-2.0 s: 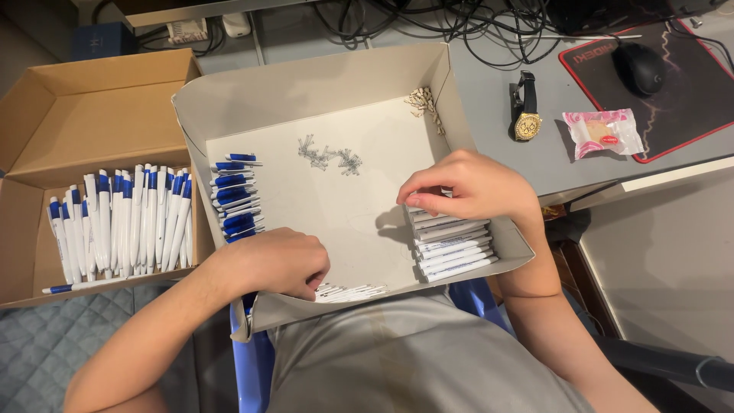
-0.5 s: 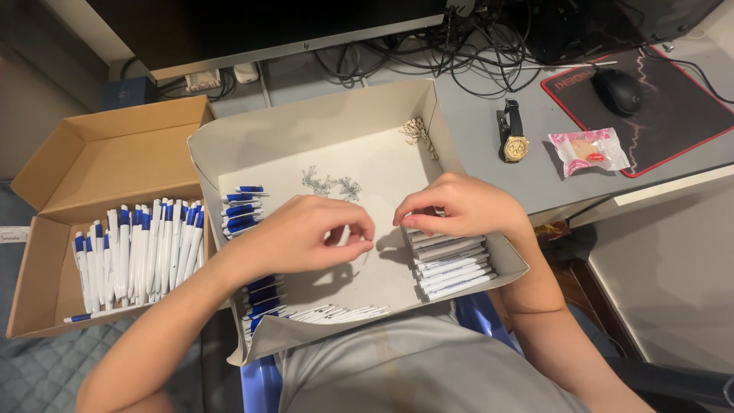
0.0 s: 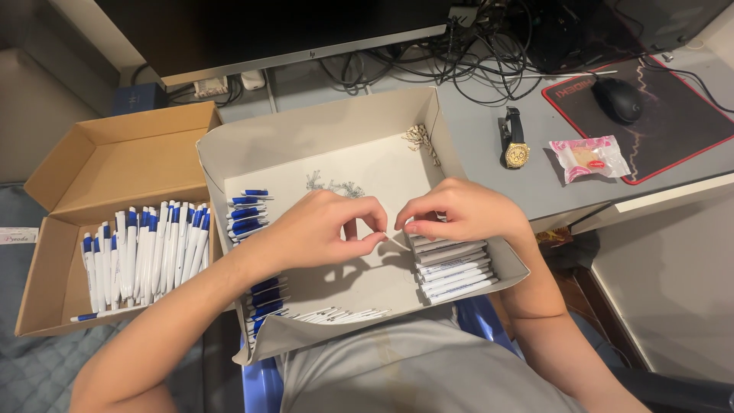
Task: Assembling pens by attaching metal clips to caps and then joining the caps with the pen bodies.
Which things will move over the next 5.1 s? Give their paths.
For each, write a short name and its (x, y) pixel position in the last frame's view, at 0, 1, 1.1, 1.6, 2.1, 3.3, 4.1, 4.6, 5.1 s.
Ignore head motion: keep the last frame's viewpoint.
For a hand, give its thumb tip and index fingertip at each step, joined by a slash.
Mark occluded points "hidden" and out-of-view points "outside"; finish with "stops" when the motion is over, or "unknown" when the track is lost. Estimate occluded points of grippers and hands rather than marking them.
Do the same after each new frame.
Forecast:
thin white ink refill: (397, 243) (391, 222) stops
left hand: (376, 236)/(377, 234) (363, 213)/(363, 215) (363, 214)/(363, 215) (328, 191)/(332, 181) (321, 205)/(328, 189) (300, 191)/(311, 186) (304, 188)/(312, 183) (309, 182)/(315, 177) (314, 179)/(317, 173)

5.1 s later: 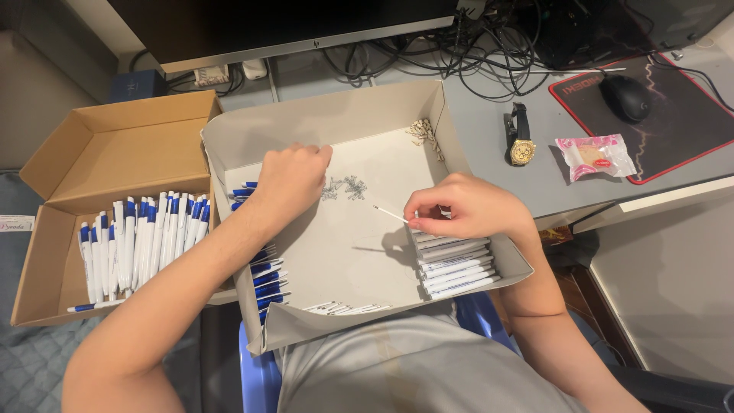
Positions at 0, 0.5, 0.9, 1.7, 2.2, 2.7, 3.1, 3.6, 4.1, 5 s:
thin white ink refill: (392, 215) (396, 212) (395, 215) (392, 214) (395, 219) (404, 233) hidden hidden hidden hidden
small metal spring: hidden (363, 195) (377, 206) (373, 207) hidden hidden hidden hidden hidden hidden
left hand: (316, 172)/(319, 167) (354, 193)/(352, 195) (362, 202)/(352, 212) (358, 202)/(350, 213) (371, 212)/(361, 224) (395, 224)/(384, 233) (356, 241)/(355, 252) (351, 250)/(346, 262) (370, 262)/(363, 263) (370, 255)/(367, 258)
right hand: (415, 218)/(414, 226) (417, 221)/(423, 228) (418, 221)/(426, 228) (416, 216)/(416, 226) (414, 218)/(415, 227) (414, 227)/(414, 231) (413, 224)/(405, 229) (415, 228)/(410, 232) (419, 231)/(424, 237) (426, 231)/(422, 229)

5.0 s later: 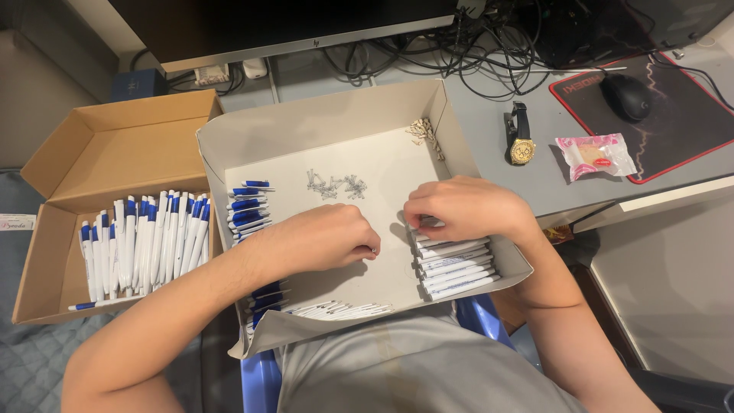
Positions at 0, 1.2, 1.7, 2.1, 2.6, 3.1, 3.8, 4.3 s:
white pen barrel: hidden (412, 215) (410, 217) (410, 221) (410, 222) (410, 223) (408, 227) (400, 232)
left hand: (369, 254)/(366, 257) (376, 222)/(366, 225) (384, 221)/(385, 218) (389, 223)/(393, 217) (395, 226)/(396, 218) (397, 228)/(401, 219) (392, 226)/(382, 232) (379, 229)/(369, 238)
right hand: (426, 230)/(421, 228) (409, 218)/(403, 220) (410, 220)/(404, 217) (409, 224)/(412, 217) (410, 226)/(418, 217) (412, 228)/(419, 217) (409, 235)/(408, 220) (408, 243)/(411, 230)

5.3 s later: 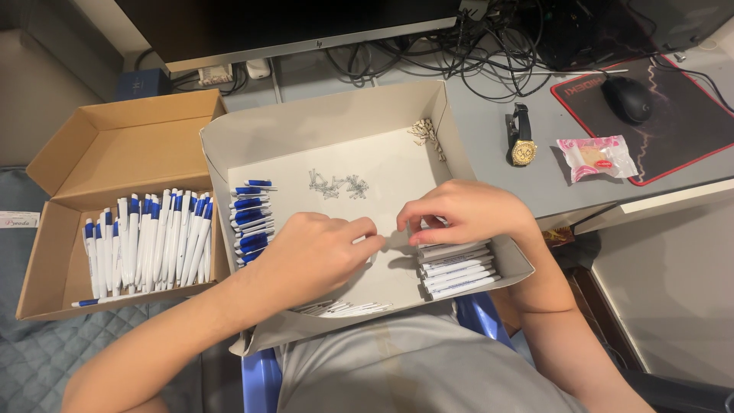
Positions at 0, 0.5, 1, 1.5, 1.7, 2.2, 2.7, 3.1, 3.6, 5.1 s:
left hand: (363, 244)/(365, 250) (365, 254)/(377, 250) (371, 261)/(387, 250) (370, 260)/(388, 250) (370, 260)/(388, 250) (370, 261)/(388, 252) (372, 262)/(389, 253) (373, 262)/(390, 252) (374, 260)/(389, 251) (373, 257)/(376, 258)
right hand: (409, 241)/(411, 233) (409, 240)/(412, 234) (412, 236)/(416, 232) (427, 206)/(420, 209) (426, 159)/(423, 161) (423, 144)/(430, 141) (419, 142)/(419, 135) (419, 139)/(425, 139) (417, 138)/(427, 141) (390, 245)/(382, 252)

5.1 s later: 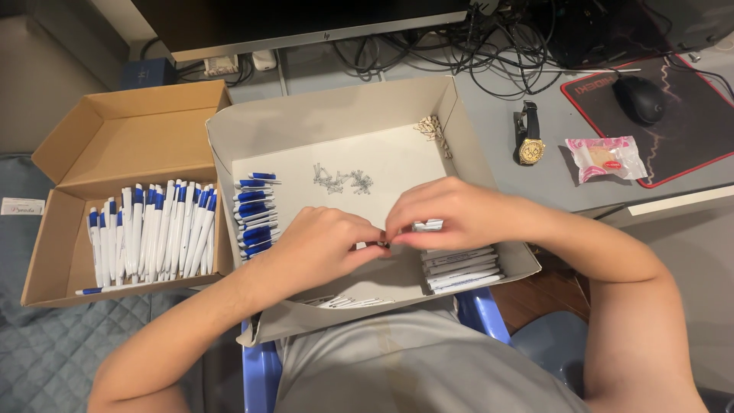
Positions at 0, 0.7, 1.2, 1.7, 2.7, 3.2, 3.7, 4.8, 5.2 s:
white pen barrel: (362, 244) (360, 243) (360, 244) (373, 250) (381, 248) (379, 246) (380, 249) (373, 223) (371, 213)
left hand: (378, 251)/(381, 251) (380, 249)/(373, 253) (379, 249)/(373, 253) (375, 243)/(368, 249) (274, 210)/(277, 197) (257, 207)/(263, 200) (249, 196)/(256, 201) (310, 192)/(318, 184) (337, 226)/(362, 209)
right hand: (396, 238)/(388, 245) (391, 240)/(388, 249) (391, 243)/(393, 252) (390, 239)/(388, 247) (391, 240)/(389, 244) (385, 236)/(376, 239) (387, 243)/(375, 245) (397, 222)/(366, 227) (387, 217)/(364, 220)

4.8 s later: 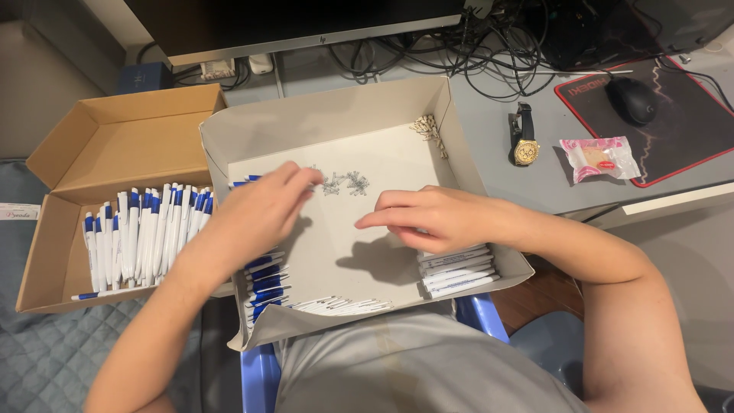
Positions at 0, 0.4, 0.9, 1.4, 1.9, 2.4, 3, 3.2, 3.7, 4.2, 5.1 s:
white pen barrel: (369, 225) (367, 215) (382, 222) (384, 228) (386, 225) (395, 224) (394, 226) (395, 225) (382, 223) (390, 231) (389, 232)
white pen cap with blue clip: hidden hidden (353, 227) (356, 232) (358, 232) (361, 232) (362, 232) (362, 231) (321, 236) (327, 243) (334, 242)
left hand: (306, 195)/(314, 187) (334, 228)/(358, 211) (349, 235)/(358, 223) (352, 237)/(354, 232) (357, 239)/(357, 234) (362, 236)/(368, 230) (363, 236)/(371, 230) (363, 236)/(373, 229) (319, 242)/(333, 232) (331, 252)/(343, 245) (336, 252)/(353, 241)
right hand: (393, 224)/(362, 229) (383, 219)/(360, 222) (381, 219)/(366, 223) (382, 226)/(369, 231) (385, 230)/(377, 222) (387, 235)/(395, 227) (388, 235)/(400, 227) (385, 236)/(395, 225) (415, 221)/(392, 211) (418, 228)/(409, 231) (409, 232)/(404, 238)

